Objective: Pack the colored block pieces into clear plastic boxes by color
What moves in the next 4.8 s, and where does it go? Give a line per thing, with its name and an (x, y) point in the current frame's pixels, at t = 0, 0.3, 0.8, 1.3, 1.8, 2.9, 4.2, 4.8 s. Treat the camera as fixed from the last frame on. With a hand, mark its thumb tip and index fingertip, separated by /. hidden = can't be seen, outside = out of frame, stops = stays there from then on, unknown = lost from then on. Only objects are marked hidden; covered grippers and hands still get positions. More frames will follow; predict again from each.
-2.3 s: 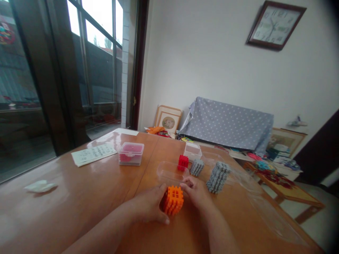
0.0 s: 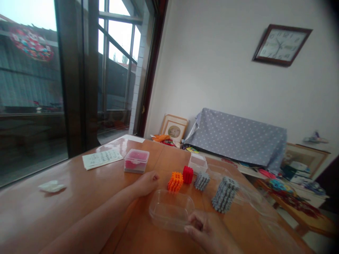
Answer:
orange square block piece: (177, 176) (177, 176) (177, 176) (177, 176) (177, 176) (178, 174) (159, 208) (159, 208)
left hand: (156, 184)/(159, 181) (157, 185)/(158, 187) (155, 179)/(150, 186) (155, 178)/(155, 183) (157, 176)/(156, 179) (157, 176)/(157, 180) (156, 185)/(158, 186) (157, 187)/(158, 187)
right hand: (189, 230)/(190, 229) (185, 236)/(187, 232) (190, 212)/(192, 212) (191, 188)/(190, 181) (179, 183)/(181, 170) (179, 180)/(180, 171) (164, 217)/(167, 211) (165, 217)/(167, 212)

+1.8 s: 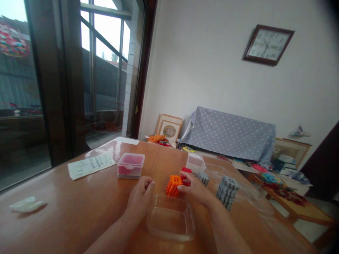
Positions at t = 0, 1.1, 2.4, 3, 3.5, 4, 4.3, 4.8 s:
orange square block piece: (176, 180) (177, 178) (158, 218) stops
left hand: (154, 182)/(153, 185) (155, 183)/(154, 187) (154, 192)/(156, 193) (155, 194)/(156, 194) (156, 194)/(157, 193) (156, 192)/(156, 193) stops
right hand: (179, 188)/(180, 173) (179, 184)/(179, 175) (164, 228)/(167, 220) (165, 227)/(167, 221) (166, 225)/(169, 222) (184, 184)/(182, 185) (183, 182)/(185, 174) (177, 188)/(178, 176)

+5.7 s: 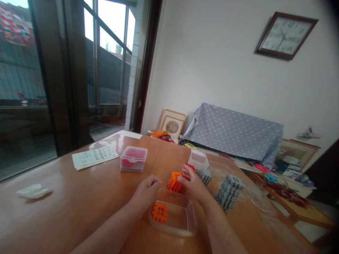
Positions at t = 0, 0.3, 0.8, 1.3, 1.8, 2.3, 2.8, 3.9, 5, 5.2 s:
stack of orange blocks: (175, 182) (175, 182) (175, 182) (177, 182) (184, 185) (186, 188) stops
orange square block piece: (177, 176) (177, 176) (177, 176) (178, 176) (185, 179) (188, 181) (188, 181) (189, 181) (186, 204) (184, 209)
left hand: (161, 183)/(160, 187) (156, 175)/(162, 181) (160, 175)/(165, 181) (171, 163)/(175, 174) (176, 165)/(184, 177) (170, 169)/(175, 177) (172, 183)/(175, 192) (186, 187)/(184, 174) (181, 215)/(180, 195) (180, 222)/(180, 199)
right hand: (179, 177)/(183, 165) (194, 172)/(187, 174) (203, 179)/(195, 185) (194, 168)/(183, 176) (199, 174)/(188, 180) (213, 185)/(204, 188) (215, 189)/(207, 191) (213, 188)/(208, 190) (189, 217)/(188, 194) (187, 223)/(186, 207)

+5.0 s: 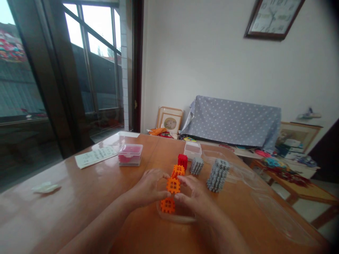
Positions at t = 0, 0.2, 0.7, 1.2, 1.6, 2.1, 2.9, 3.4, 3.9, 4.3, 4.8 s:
orange square block piece: (174, 186) (172, 189) (168, 201) stops
orange square block piece: (179, 169) (179, 169) (179, 169) (179, 169) (179, 169) (179, 169) (179, 169) (179, 169) (181, 167) (186, 183) (186, 197)
left hand: (169, 195)/(169, 179) (168, 199)/(169, 182) (160, 188)/(164, 187) (162, 187)/(165, 188) (161, 188)/(165, 188) (161, 188)/(165, 188) (164, 177)/(158, 186) (164, 178)/(159, 187) (164, 179)/(159, 187) (165, 179)/(162, 185) (166, 183)/(164, 186)
right hand: (176, 195)/(177, 177) (174, 200)/(174, 189) (175, 211)/(177, 206) (176, 208)/(173, 200) (177, 206)/(173, 200) (176, 205)/(173, 201) (180, 175)/(182, 163) (174, 173)/(178, 165) (178, 170)/(180, 160) (183, 188)/(184, 176) (186, 203)/(189, 197)

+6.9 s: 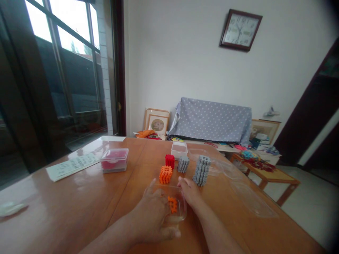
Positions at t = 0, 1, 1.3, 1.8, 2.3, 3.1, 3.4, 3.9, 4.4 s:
orange square block piece: (166, 170) (166, 170) (166, 170) (166, 170) (166, 170) (170, 188) (171, 195) (173, 201) (174, 202)
left hand: (182, 236)/(176, 222) (164, 180)/(162, 174) (162, 175)/(159, 165) (166, 176)/(168, 169) (166, 175)/(169, 170) (167, 196)/(170, 183) (168, 203)/(172, 195) (170, 206)/(174, 200) (169, 208)/(178, 197)
right hand: (180, 176)/(179, 186) (180, 175)/(179, 185) (184, 172)/(179, 181) (184, 170)/(179, 181) (183, 170)/(179, 181) (183, 171)/(179, 181) stops

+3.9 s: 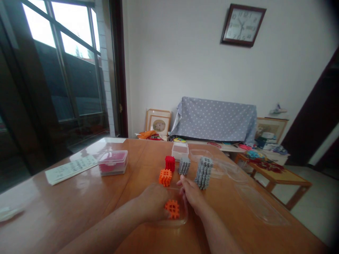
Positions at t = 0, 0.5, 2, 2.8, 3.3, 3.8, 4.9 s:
clear shallow plastic container: (167, 208) (167, 208) (166, 208) (162, 209) (164, 203) (161, 204) (160, 206)
left hand: (168, 213)/(173, 206) (167, 215)/(177, 202) (169, 218)/(179, 201) (151, 192)/(156, 191) stops
right hand: (182, 175)/(178, 186) (181, 176)/(177, 186) (181, 176)/(177, 186) (182, 188)/(182, 187) (183, 186)/(183, 181) (175, 197)/(167, 190) (180, 186)/(178, 178)

